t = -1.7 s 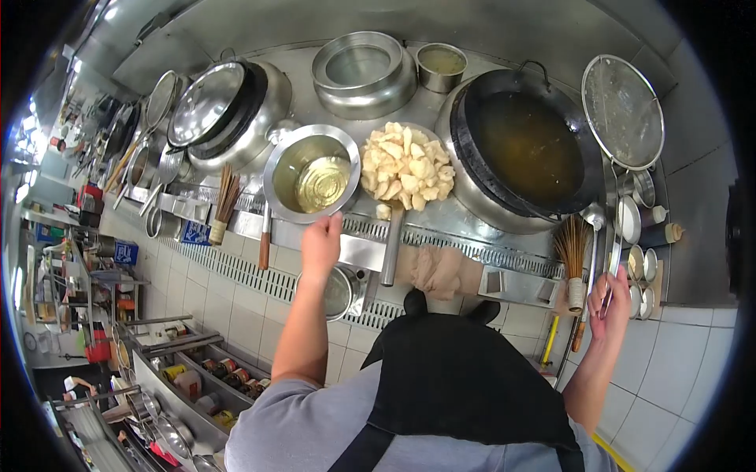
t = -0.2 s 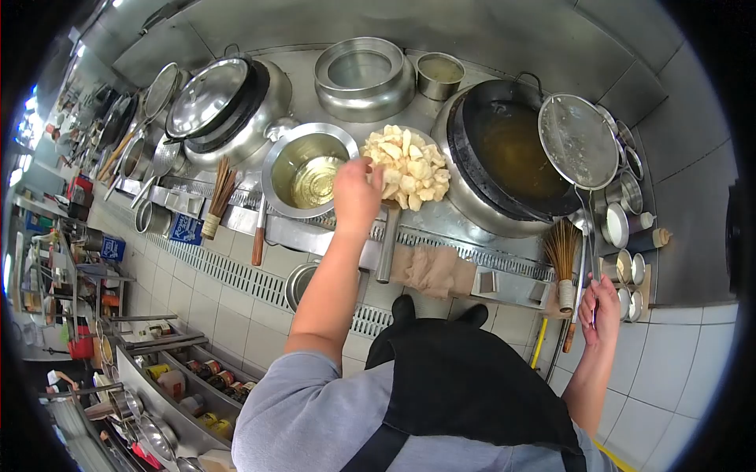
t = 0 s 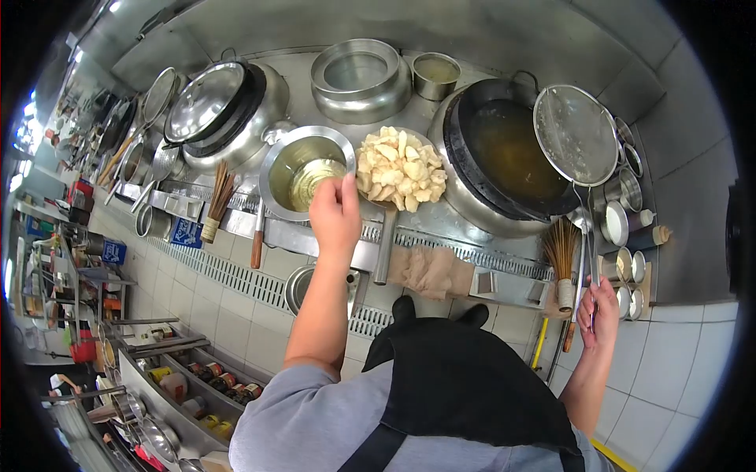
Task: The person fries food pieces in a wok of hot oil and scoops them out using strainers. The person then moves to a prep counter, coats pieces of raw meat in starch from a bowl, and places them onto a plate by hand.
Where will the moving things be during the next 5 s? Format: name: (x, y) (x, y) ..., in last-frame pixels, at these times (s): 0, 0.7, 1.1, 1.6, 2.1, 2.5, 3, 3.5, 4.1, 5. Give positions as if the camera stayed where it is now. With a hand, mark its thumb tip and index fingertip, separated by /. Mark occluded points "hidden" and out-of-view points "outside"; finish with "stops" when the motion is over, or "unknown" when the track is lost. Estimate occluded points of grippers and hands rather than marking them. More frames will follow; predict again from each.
fine mesh strainer with long handle: (575, 136) (592, 143) (583, 136) (604, 154) (579, 143) (530, 150) (523, 129) (595, 140) (522, 156) (572, 120)
left hand: (353, 181)/(348, 189) (391, 291)/(382, 280) (402, 249)/(400, 246) (401, 270)/(400, 262) (391, 282)/(391, 258) (390, 279)/(390, 258) (396, 267)/(393, 264) (390, 277)/(387, 271) (385, 299)/(382, 291) (394, 383)/(388, 380)
right hand: (595, 284)/(592, 279) (607, 273)/(605, 272) (604, 265)/(600, 262) (610, 286)/(607, 283) (606, 243)/(607, 238) (571, 248)/(569, 247) (565, 227)/(563, 228) (630, 236)/(631, 229) (582, 253)/(579, 253) (605, 197)/(605, 193)

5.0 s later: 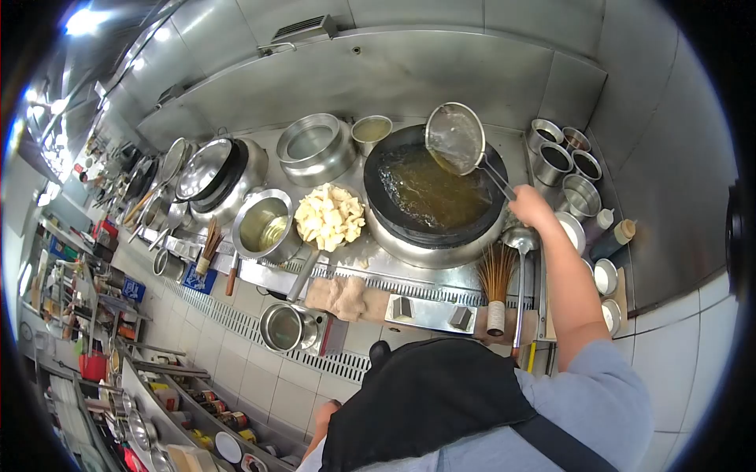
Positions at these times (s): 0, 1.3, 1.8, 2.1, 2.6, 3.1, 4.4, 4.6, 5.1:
fine mesh strainer with long handle: (455, 139) (491, 134) (440, 189) (404, 190) (427, 154) (464, 159) (372, 155) (389, 57) (347, 90)
left hand: (341, 406)/(338, 404) (314, 422)/(310, 418) (311, 431)/(310, 431) stops
right hand: (513, 204)/(516, 200) (548, 216)/(552, 208) (503, 255)/(509, 258) (464, 261)/(468, 264) (493, 246)/(494, 245) (508, 231)/(512, 225) (464, 229)/(463, 227) (473, 128)/(474, 116) (402, 117)/(403, 116)

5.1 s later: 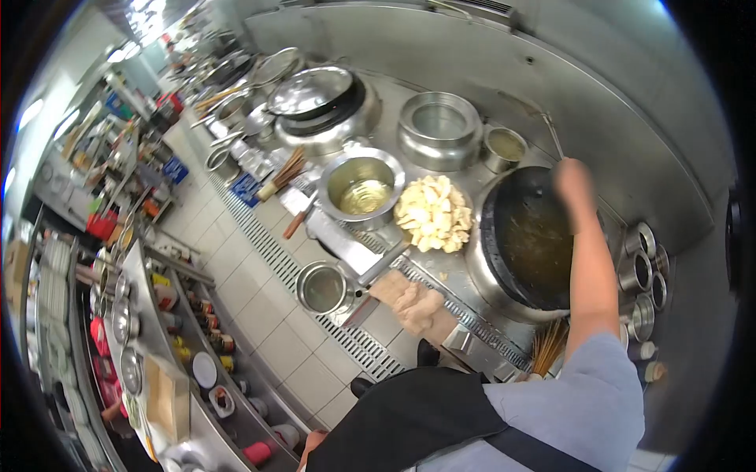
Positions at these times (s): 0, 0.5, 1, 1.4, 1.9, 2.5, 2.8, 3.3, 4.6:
fine mesh strainer with long handle: (522, 104) (351, 165) (344, 194) (344, 194) (344, 194) (344, 194) hidden hidden hidden
round white plate: hidden outside outside outside outside outside outside outside (178, 424)
rectangular plastic tub lined with brown paper: (167, 401) (167, 401) (167, 401) (167, 401) (167, 401) (167, 401) (167, 401) (160, 401) (171, 328)
left hand: (329, 430)/(326, 431) (311, 432)/(310, 433) (319, 469)/(320, 471) outside outside outside outside outside (184, 456)/(187, 453)
right hand: (565, 169)/(563, 167) (370, 243)/(370, 246) (364, 246)/(367, 248) (318, 236)/(327, 212) (301, 385)/(292, 379) (263, 429)/(256, 422) (231, 454)/(227, 450) (148, 393)/(142, 382) (182, 295)/(186, 293)

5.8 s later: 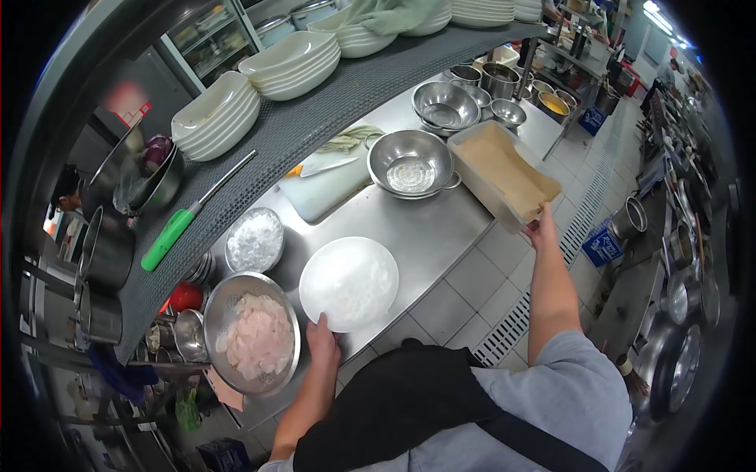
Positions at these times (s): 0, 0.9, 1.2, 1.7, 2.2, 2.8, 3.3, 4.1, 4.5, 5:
round white plate: (348, 284) (336, 272) (326, 280) (326, 272) (380, 244) (382, 257) stops
small steel bowl of white starch: (254, 241) (254, 241) (254, 241) (252, 242) (285, 246) (296, 249) stops
handful of raw meat slices: hidden hidden hidden hidden hidden hidden (234, 335) (213, 321) (264, 259) (287, 248)
left hand: (322, 312)/(323, 308) (326, 308)/(325, 301) (307, 335)/(311, 327) (273, 254)/(273, 252) (310, 262)/(312, 261) (324, 276)/(316, 278) (257, 341)/(239, 327) (224, 319)/(221, 307) (270, 241)/(265, 231) (291, 250)/(280, 224)
right hand: (540, 203)/(533, 206) (492, 254)/(486, 260) (407, 257)/(409, 251) (384, 254)/(388, 257) (434, 240)/(434, 245) (427, 252)/(427, 258) (428, 230)/(429, 214) stops

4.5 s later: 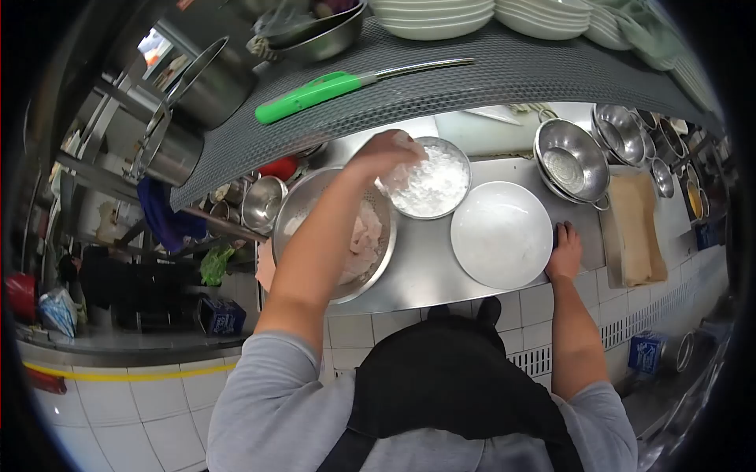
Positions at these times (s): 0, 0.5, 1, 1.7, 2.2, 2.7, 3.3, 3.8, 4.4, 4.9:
handful of raw meat slices: (399, 172) (421, 172) (419, 176) (424, 179) (432, 184) (435, 184) (435, 186) (417, 179) (427, 183) (424, 183)
left hand: (417, 158)/(413, 145) (425, 177)/(425, 145) (425, 172)/(423, 151) (428, 180)/(432, 158) (434, 181)/(433, 158) (439, 195)/(443, 157) (449, 186)/(452, 154) (433, 162)/(422, 140) (433, 170)/(428, 152) (416, 189)/(418, 158)

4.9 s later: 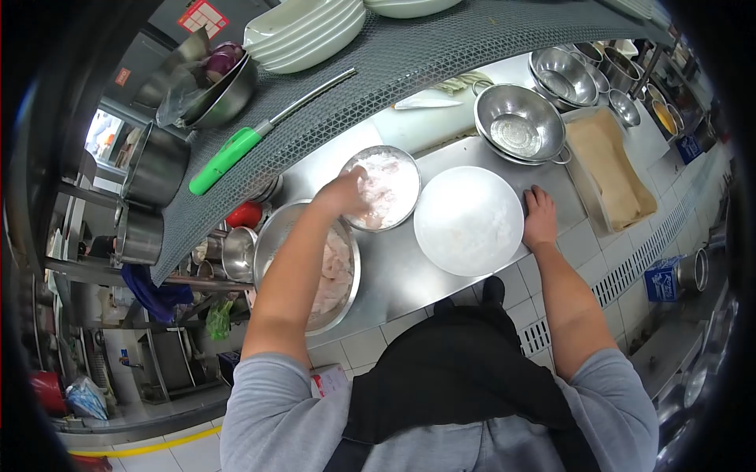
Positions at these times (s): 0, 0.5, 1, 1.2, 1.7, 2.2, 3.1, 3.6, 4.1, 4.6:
handful of raw meat slices: (374, 195) (370, 185) (369, 183) (367, 180) (370, 185) (376, 180) (380, 188) stops
left hand: (368, 203)/(363, 173) (355, 181)/(360, 164) (359, 173)/(353, 167) (351, 160)/(353, 163) (358, 181)/(357, 164) (361, 168)/(358, 157) (374, 188)/(370, 177) (371, 171)/(362, 157) (387, 170)/(377, 152) (364, 185)/(363, 177)

